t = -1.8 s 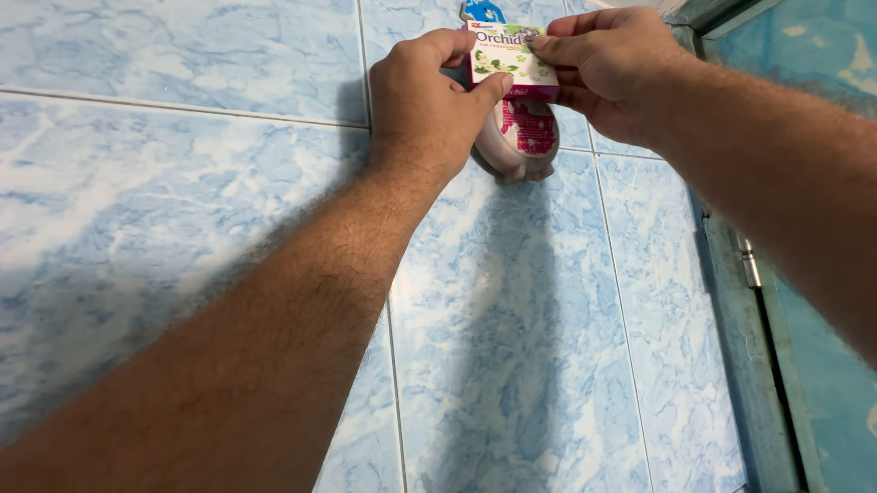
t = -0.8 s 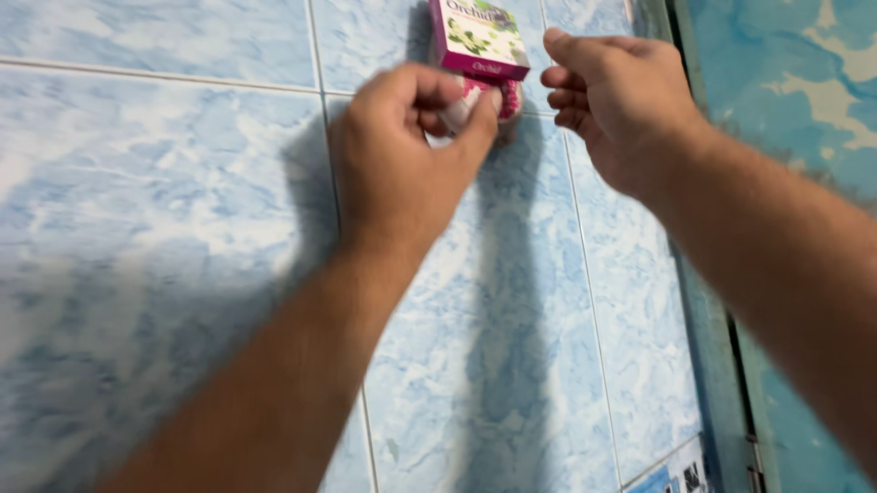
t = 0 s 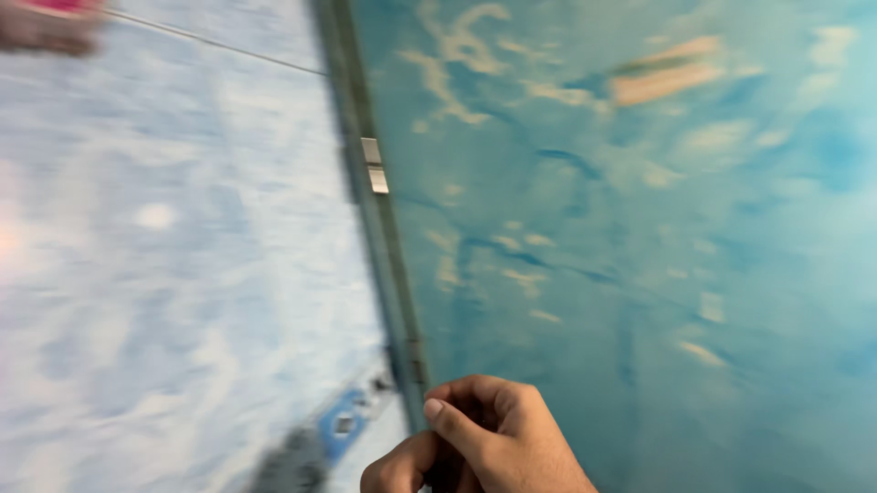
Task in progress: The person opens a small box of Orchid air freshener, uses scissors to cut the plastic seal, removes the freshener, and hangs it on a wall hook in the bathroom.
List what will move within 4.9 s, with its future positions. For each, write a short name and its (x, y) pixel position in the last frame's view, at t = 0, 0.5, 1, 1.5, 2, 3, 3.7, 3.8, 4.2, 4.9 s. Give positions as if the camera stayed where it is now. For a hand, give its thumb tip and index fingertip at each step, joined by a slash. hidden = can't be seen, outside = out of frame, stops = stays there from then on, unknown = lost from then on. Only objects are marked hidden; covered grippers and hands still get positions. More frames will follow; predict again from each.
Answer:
left hand: (467, 446)/(461, 442) outside unknown
right hand: (427, 395)/(426, 396) outside unknown

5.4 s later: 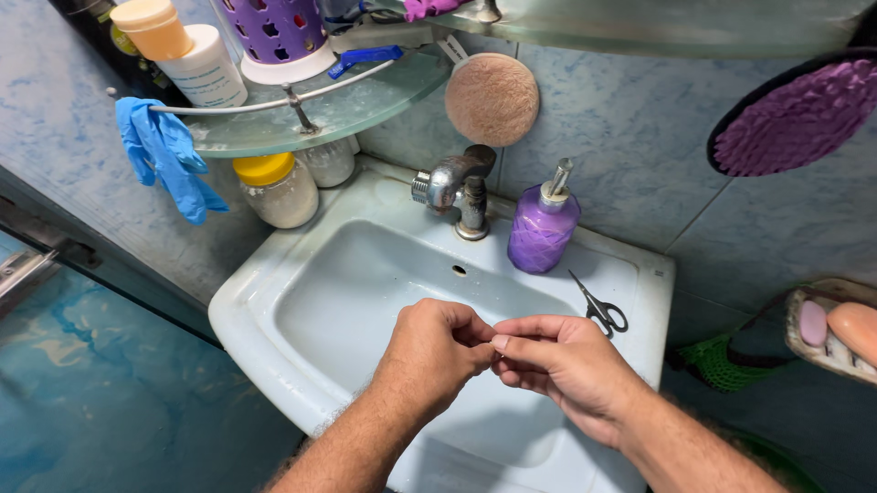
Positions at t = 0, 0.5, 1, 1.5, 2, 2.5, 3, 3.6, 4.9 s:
small white plastic strip: (488, 342) (478, 331) (508, 332) (540, 334) (514, 339) (489, 345) (464, 351) (476, 346) (513, 349)
orange soap bar: (856, 330) (856, 330) (856, 330) (856, 330) outside outside outside outside outside
left hand: (496, 348)/(486, 349) (465, 334)/(472, 324) (459, 299)/(464, 297) (531, 325)/(533, 302) (479, 296)/(475, 305) (458, 315)/(474, 319) (470, 319)/(476, 317) (489, 316)/(491, 319) (520, 335)/(509, 314)
right hand: (502, 339)/(490, 337) (475, 326)/(468, 313) (469, 314)/(475, 309) (540, 346)/(566, 358) (840, 377)/outside (855, 349)/outside (852, 326)/outside (863, 305)/outside (765, 371)/(741, 395)

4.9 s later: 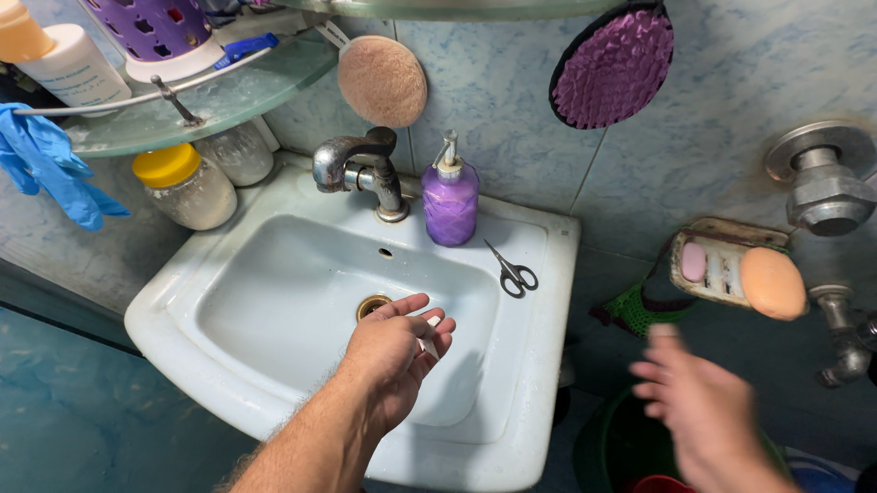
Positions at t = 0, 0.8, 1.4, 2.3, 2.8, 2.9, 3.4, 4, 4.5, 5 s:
small white plastic strip: (432, 336) (436, 300) (463, 265) (538, 227) stops
pink wrapped toilet paper roll: hidden hidden hidden outside outside outside outside (352, 254) (338, 292) (334, 273)
left hand: (428, 321)/(422, 302) (434, 273)/(426, 265) (457, 254)/(450, 276) outside outside outside outside (318, 280)/(357, 293) (287, 275)/(363, 314) (297, 235)/(372, 269)
right hand: (662, 334)/(647, 360) (483, 303)/(484, 330) (470, 268)/(465, 266) (536, 265)/(537, 261) (546, 304)/(548, 313) (545, 304)/(547, 312) (532, 304)/(530, 314) (463, 288)/(450, 282) (385, 304)/(398, 269) (332, 324)/(337, 295)

